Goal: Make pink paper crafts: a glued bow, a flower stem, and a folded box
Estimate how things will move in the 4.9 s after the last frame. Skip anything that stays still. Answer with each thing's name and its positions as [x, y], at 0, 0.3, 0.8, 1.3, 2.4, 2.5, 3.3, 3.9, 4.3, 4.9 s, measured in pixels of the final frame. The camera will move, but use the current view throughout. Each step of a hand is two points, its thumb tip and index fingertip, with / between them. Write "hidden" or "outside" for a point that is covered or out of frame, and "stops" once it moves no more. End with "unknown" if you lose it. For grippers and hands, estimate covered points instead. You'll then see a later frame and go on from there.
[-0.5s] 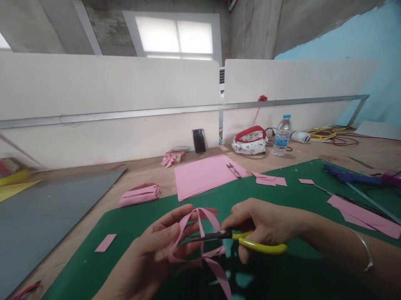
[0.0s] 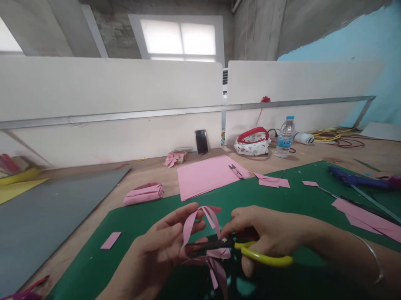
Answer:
yellow-handled scissors: [234, 246] [237, 244] [236, 243] [235, 240] [258, 184] stops
pink paper bow cutout with wide tails: [210, 257] [210, 263] [212, 263] [207, 268] [189, 246] [201, 240] [227, 244] [221, 248] [221, 253] [221, 252]
pink paper bow cutout with narrow petals: hidden [203, 215] [205, 213] [205, 210] [174, 200] [174, 199] [159, 218] stops
left hand: [187, 221]/[196, 208] [183, 246]/[199, 205] [199, 251]/[205, 204] [204, 254]/[203, 201] [186, 214]/[171, 190] [179, 206]/[173, 189] [216, 234]/[208, 208] [224, 252]/[221, 225] [227, 254]/[223, 267] [219, 255]/[223, 240]
right hand: [245, 287]/[222, 247] [247, 288]/[228, 254] [240, 278]/[234, 266] [236, 271]/[223, 259] [195, 243]/[189, 244] [203, 240]/[199, 236] [233, 255]/[220, 240] [235, 246]/[218, 222] [231, 237]/[220, 216] [236, 227]/[229, 223]

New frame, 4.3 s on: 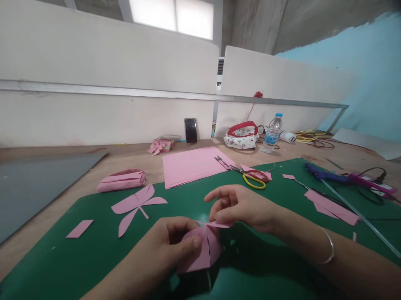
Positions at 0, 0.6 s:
left hand: [210, 238]/[204, 251] [201, 240]/[206, 226]
right hand: [215, 223]/[206, 204] [220, 214]/[213, 210]

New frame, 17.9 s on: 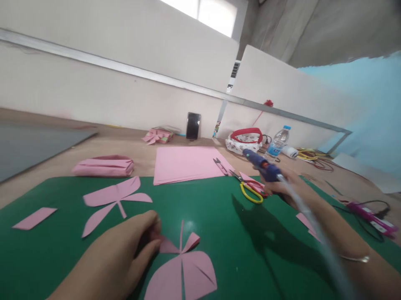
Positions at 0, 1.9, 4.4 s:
blue hot glue gun: [266, 168] [223, 242] [221, 246]
right hand: [264, 184]/[253, 172] [233, 261]/[216, 252] [232, 265]/[227, 270]

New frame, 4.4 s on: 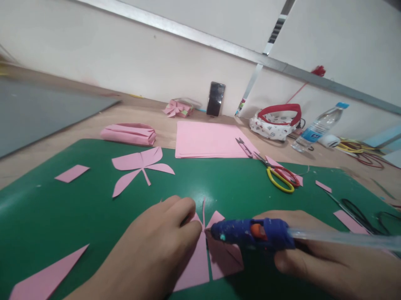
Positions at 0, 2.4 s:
blue hot glue gun: [253, 233] [265, 218]
left hand: [188, 234]/[187, 249] [185, 249]/[202, 256]
right hand: [270, 258]/[261, 260] [280, 239]/[257, 238]

